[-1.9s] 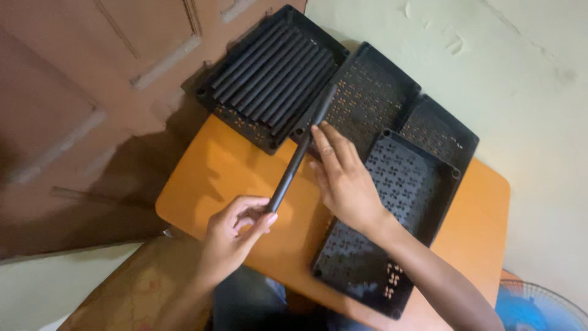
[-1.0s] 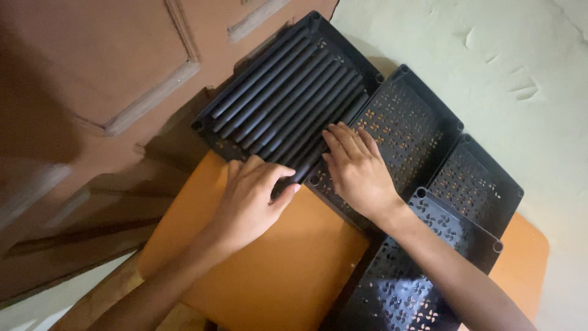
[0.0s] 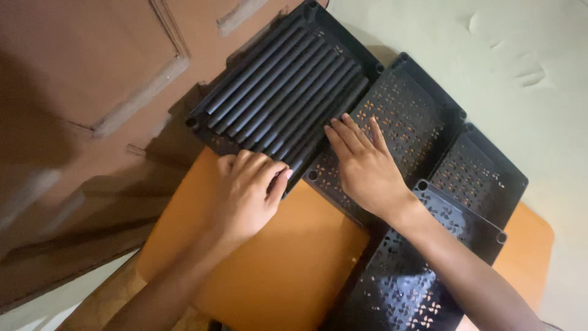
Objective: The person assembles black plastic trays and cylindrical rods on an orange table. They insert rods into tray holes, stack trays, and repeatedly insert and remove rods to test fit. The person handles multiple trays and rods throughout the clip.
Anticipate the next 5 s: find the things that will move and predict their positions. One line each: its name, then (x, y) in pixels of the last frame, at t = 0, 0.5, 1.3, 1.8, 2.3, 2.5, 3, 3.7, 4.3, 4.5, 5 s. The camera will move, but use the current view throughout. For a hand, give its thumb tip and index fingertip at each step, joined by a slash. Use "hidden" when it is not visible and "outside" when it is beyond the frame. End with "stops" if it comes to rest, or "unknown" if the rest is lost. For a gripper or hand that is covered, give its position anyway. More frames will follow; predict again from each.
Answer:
black perforated plastic tray: (418, 280) (418, 280) (393, 272) (438, 279) (463, 298) (458, 301) outside outside (418, 314) (411, 311) (395, 307)
left hand: (288, 175)/(284, 172) (331, 223)/(331, 213) (358, 272)/(350, 238) (390, 306)/(388, 266) (402, 325)/(401, 283) (394, 309)/(391, 264) outside outside outside/(334, 282) (336, 330)/(332, 276) (325, 315)/(322, 271)
right hand: (348, 161)/(333, 126) (379, 211)/(377, 176) (421, 315)/(437, 296) (469, 330)/(466, 296) outside/(479, 316) outside/(480, 329) outside outside outside/(444, 328) outside/(442, 328) outside/(438, 325)

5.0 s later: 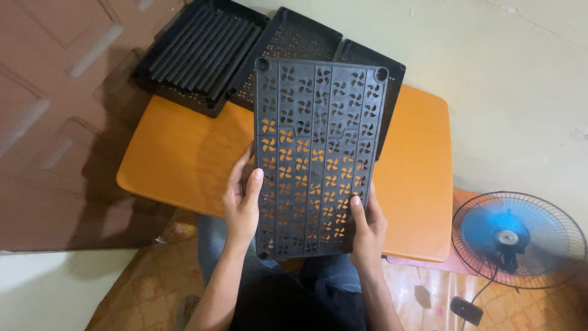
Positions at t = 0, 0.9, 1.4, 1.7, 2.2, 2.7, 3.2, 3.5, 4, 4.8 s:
black perforated plastic tray: (317, 164) (308, 150) (281, 178) (285, 181) (283, 175) (284, 169) (283, 167) (280, 166) (276, 165) (270, 162)
left hand: (258, 171)/(251, 148) (245, 169)/(247, 150) (210, 194)/(190, 172) (222, 200)/(198, 182) (222, 195)/(199, 175) (218, 190)/(201, 173) (217, 188)/(199, 171) (214, 186)/(195, 169) (211, 186)/(190, 169) (284, 218)/(275, 176)
right hand: (356, 199)/(363, 178) (358, 228)/(369, 196) (306, 243)/(305, 223) (304, 242)/(296, 224) (303, 240)/(289, 217) (305, 235)/(291, 212) (302, 233)/(288, 210) (299, 230)/(285, 209) (296, 232)/(282, 208) (300, 241)/(320, 189)

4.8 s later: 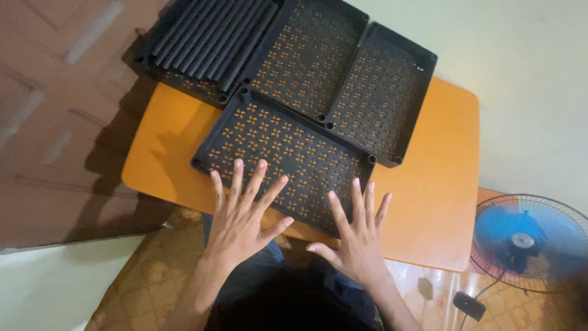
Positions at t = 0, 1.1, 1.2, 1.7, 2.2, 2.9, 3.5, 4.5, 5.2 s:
left hand: (291, 220)/(284, 175) (297, 216)/(289, 171) (292, 215)/(283, 170) (271, 208)/(257, 165) (272, 207)/(260, 163) (306, 213)/(304, 168) (311, 214)/(310, 170) (278, 206)/(266, 162) (290, 210)/(281, 166)
right hand: (307, 245)/(332, 193) (314, 241)/(340, 192) (309, 240)/(334, 190) (286, 232)/(303, 180) (285, 226)/(304, 175) (315, 229)/(345, 184) (318, 231)/(349, 187) (291, 227)/(312, 177) (302, 233)/(323, 186)

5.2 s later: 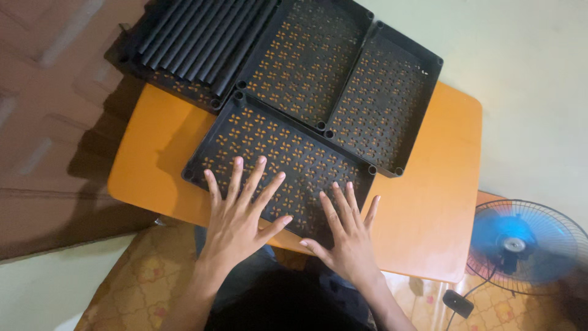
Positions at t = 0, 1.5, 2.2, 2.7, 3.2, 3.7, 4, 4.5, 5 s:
black perforated plastic tray: (280, 169) (284, 180) (328, 152) (330, 184) (312, 192) (312, 192) (316, 187) (312, 180) (318, 191)
left hand: (290, 219)/(280, 173) (291, 223)/(278, 202) (252, 141)/(214, 84) (249, 155)/(241, 131) (235, 169)/(229, 150) (231, 170)/(224, 147) (230, 169)/(220, 140) (216, 180)/(179, 147) (220, 203)/(197, 202)
right hand: (301, 241)/(324, 193) (355, 228)/(369, 200) (431, 186)/(442, 159) (441, 172)/(424, 161) (416, 167)/(399, 158) (417, 169)/(405, 158) (418, 172)/(429, 145) (393, 196)/(466, 161) (410, 201)/(437, 175)

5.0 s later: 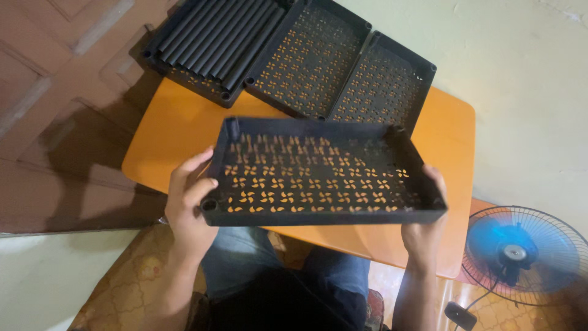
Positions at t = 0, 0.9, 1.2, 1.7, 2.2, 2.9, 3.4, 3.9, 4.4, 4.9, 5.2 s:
black perforated plastic tray: (320, 175) (313, 174) (307, 166) (309, 166) (306, 167) (305, 175) (302, 175) (298, 174) (285, 188) stops
left hand: (231, 186)/(212, 179) (212, 189)/(195, 159) (212, 179)/(202, 158) (215, 188)/(203, 164) (210, 190)/(196, 161) (202, 189)/(192, 158) (194, 178)/(187, 165) (193, 171)/(186, 167) (198, 166)/(192, 169) (207, 162)/(198, 175) (209, 161)/(199, 174)
right hand: (403, 194)/(426, 169) (388, 215)/(397, 207) (388, 213)/(403, 181) (392, 206)/(409, 179) (395, 211)/(409, 183) (407, 206)/(417, 181) (408, 197)/(410, 193) (401, 190)/(403, 183) (372, 194)/(373, 193) (360, 195)/(362, 196) (359, 193)/(361, 193)

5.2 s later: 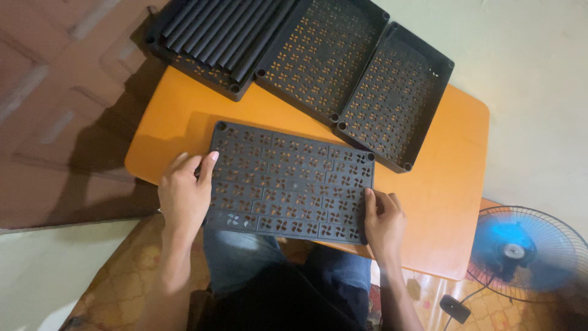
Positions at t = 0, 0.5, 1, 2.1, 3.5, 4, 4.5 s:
black cylindrical rod: (264, 40) (264, 40) (264, 40) (264, 40) (308, 82) (323, 98) (320, 84)
left hand: (215, 154)/(203, 168) (242, 170)/(229, 152) (278, 207)/(268, 171) (249, 75)/(240, 61) (269, 144)/(269, 126) (301, 176)/(295, 158) (308, 172)/(302, 156)
right hand: (368, 192)/(370, 192) (344, 199)/(362, 175) (317, 212)/(332, 175) (274, 114)/(276, 74) (306, 117)/(303, 103) (310, 137)/(306, 127) (310, 134)/(310, 116)

